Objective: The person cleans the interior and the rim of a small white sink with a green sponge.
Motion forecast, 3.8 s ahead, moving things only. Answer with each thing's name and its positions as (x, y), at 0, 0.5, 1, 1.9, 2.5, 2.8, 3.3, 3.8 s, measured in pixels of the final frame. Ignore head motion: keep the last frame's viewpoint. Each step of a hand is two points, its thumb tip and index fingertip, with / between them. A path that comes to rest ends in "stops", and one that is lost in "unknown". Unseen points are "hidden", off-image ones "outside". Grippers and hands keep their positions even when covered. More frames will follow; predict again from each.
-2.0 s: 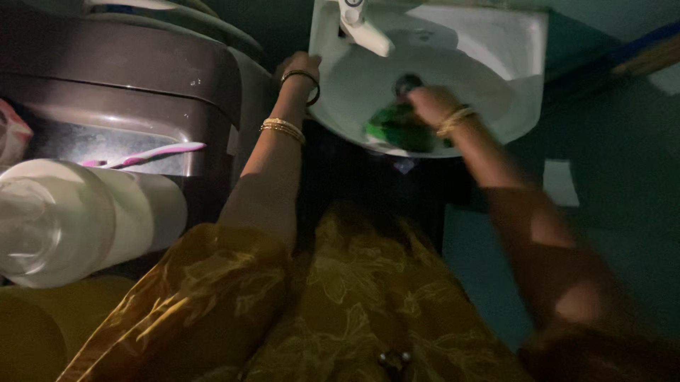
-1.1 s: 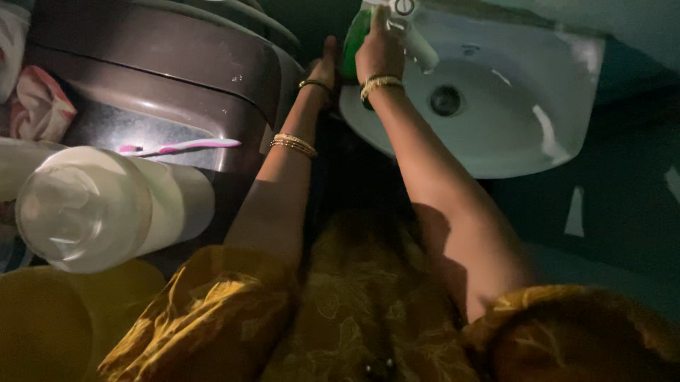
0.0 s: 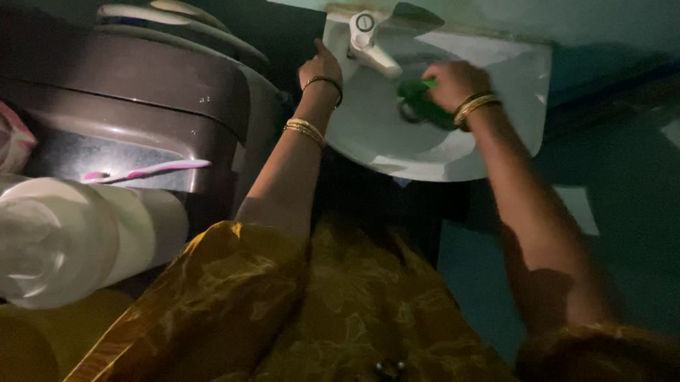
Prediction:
green scrubbing sponge with handle: (427, 103) (399, 31) (459, 53) (512, 72) (471, 61) (544, 85) (411, 65) (486, 78)
right hand: (430, 89)/(426, 77) (403, 47)/(400, 18) (463, 65)/(454, 42) (527, 76)/(535, 60) (485, 65)/(488, 47) (556, 79)/(558, 82) (410, 74)/(415, 54) (506, 71)/(514, 58)

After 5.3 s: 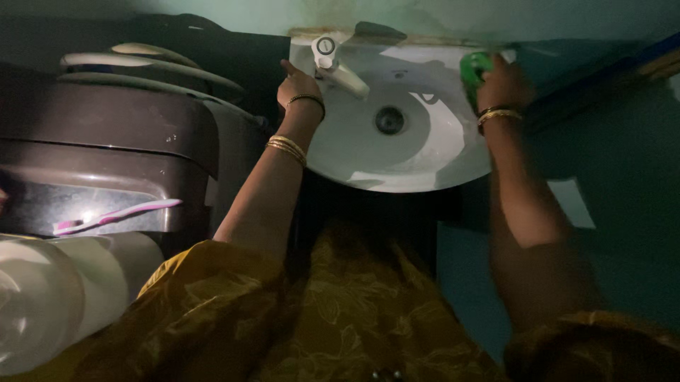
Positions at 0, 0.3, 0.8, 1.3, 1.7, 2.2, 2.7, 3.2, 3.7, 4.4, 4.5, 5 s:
green scrubbing sponge with handle: (476, 79) (491, 87) (439, 89) (391, 85) (437, 92) (462, 77) (484, 74) (391, 76) (445, 76) (493, 118) (487, 128) (475, 103)
left hand: (304, 81)/(279, 62) (306, 84)/(279, 59) (304, 80)/(279, 57) (304, 75)/(279, 55) (304, 75)/(280, 59) (300, 79)/(277, 58) (306, 83)/(276, 61) (306, 86)/(280, 61) (308, 88)/(281, 61) (306, 86)/(279, 61) (294, 73)/(296, 79) (305, 82)/(285, 64)
right hand: (490, 76)/(496, 58) (496, 78)/(510, 67) (420, 114)/(421, 112) (383, 113)/(376, 106) (421, 108)/(430, 103) (476, 70)/(482, 60) (505, 61)/(516, 54) (395, 71)/(405, 52) (455, 66)/(461, 55) (501, 106)/(509, 105) (498, 110)/(503, 109) (485, 88)/(493, 79)

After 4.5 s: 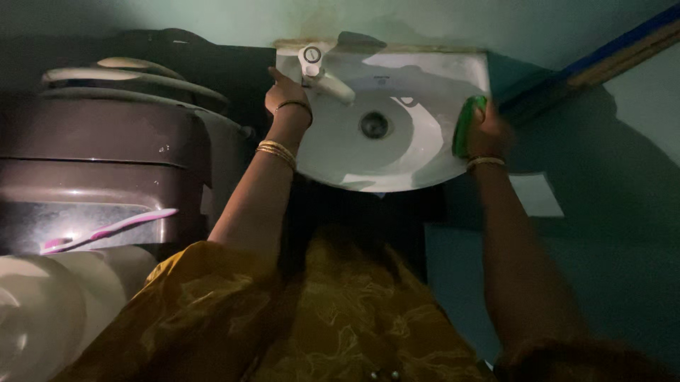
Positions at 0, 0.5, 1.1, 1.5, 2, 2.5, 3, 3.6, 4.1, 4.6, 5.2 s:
green scrubbing sponge with handle: (470, 125) (458, 102) (413, 73) (410, 85) (443, 98) (414, 98) (370, 151) (368, 132) (420, 149) (331, 153) (360, 158)
left hand: (281, 78)/(284, 84) (292, 87)/(272, 69) (295, 94)/(272, 69) (296, 95)/(274, 69) (298, 84)/(274, 66) (290, 81)/(271, 71) (290, 85)/(268, 64) (286, 67)/(286, 83) (285, 66)/(289, 86) (300, 95)/(287, 84) (300, 109)/(289, 111)
right hand: (479, 108)/(484, 107) (465, 87)/(473, 78) (406, 86)/(409, 70) (407, 96)/(409, 79) (417, 113)/(424, 107) (405, 119)/(403, 115) (374, 136)/(375, 134) (375, 113)/(381, 131) (410, 136)/(402, 134) (330, 136)/(327, 128) (360, 140)/(357, 139)

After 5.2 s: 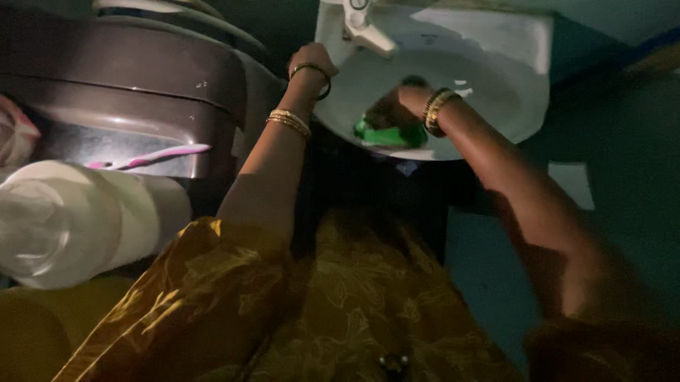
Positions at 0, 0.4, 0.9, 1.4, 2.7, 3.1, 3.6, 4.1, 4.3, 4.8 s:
green scrubbing sponge with handle: (390, 131) (497, 142) (525, 68) (407, 43) (377, 1) (421, 22) (375, 26) (376, 41) (348, 60) (355, 83)
left hand: (332, 69)/(320, 70) (323, 79)/(301, 40) (314, 63)/(297, 37) (313, 59)/(292, 36) (314, 57)/(297, 28) (315, 53)/(300, 28) (314, 54)/(302, 28) (315, 59)/(301, 32) (320, 65)/(304, 31) (327, 41)/(322, 48)
right hand: (393, 110)/(389, 109) (484, 130)/(479, 123) (536, 56)/(541, 41) (420, 44)/(417, 18) (380, 2)/outside (421, 7)/outside outside (377, 20)/(383, 12) (351, 57)/(354, 45) (356, 65)/(353, 59)

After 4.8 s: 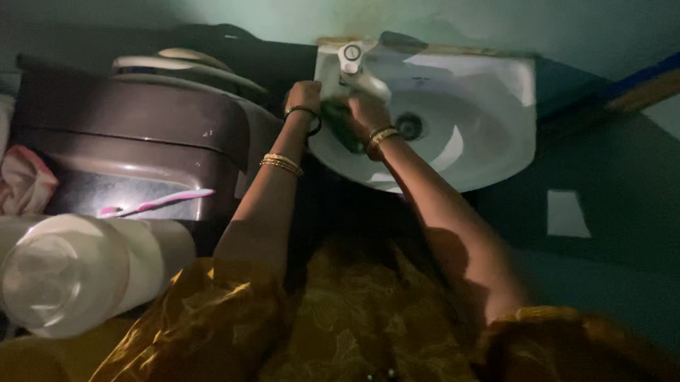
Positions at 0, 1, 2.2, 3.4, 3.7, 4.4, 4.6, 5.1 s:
green scrubbing sponge with handle: (344, 123) (422, 76) (427, 80) (377, 79) (407, 67) (449, 84) (462, 80) (470, 85)
left hand: (317, 86)/(313, 91) (316, 106)/(288, 69) (306, 90)/(286, 69) (388, 88)/(375, 87) (395, 65)/(393, 70) (492, 76)/(479, 72) (504, 73)/(493, 64) (505, 79)/(501, 68)
right hand: (344, 107)/(341, 101) (423, 98)/(406, 87) (439, 75)/(443, 67) (392, 87)/(388, 81) (423, 99)/(417, 83) (548, 94)/(550, 93) (547, 98)/(546, 108) (547, 98)/(543, 103)

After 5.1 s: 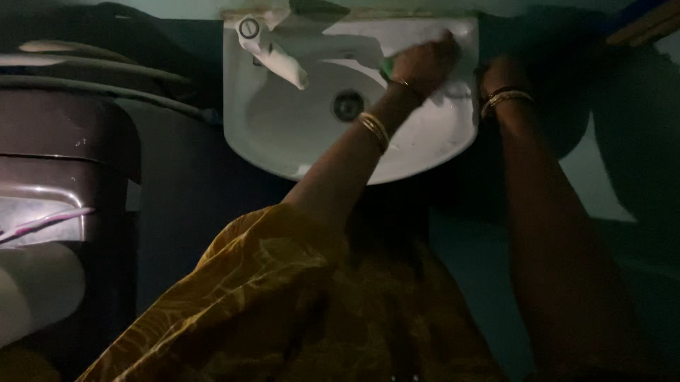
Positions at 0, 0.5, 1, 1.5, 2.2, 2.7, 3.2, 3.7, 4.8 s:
green scrubbing sponge with handle: (409, 64) (357, 48) (405, 92) (366, 155) (378, 160) (330, 144) (350, 129) (346, 123) (352, 40)
left hand: (442, 54)/(437, 43) (384, 40)/(370, 33) (429, 94)/(419, 76) (389, 148)/(385, 138) (380, 138)/(371, 135) (336, 126)/(332, 118) (331, 110)/(333, 108) (311, 112)/(312, 119) (264, 66)/(248, 42)
right hand: (488, 71)/(485, 76) (475, 69)/(480, 73) (472, 76)/(477, 77) (456, 90)/(469, 69) (459, 93)/(469, 79) (394, 75)/(396, 78) (355, 102)/(350, 94) (350, 107)/(357, 113) (368, 52)/(358, 37)

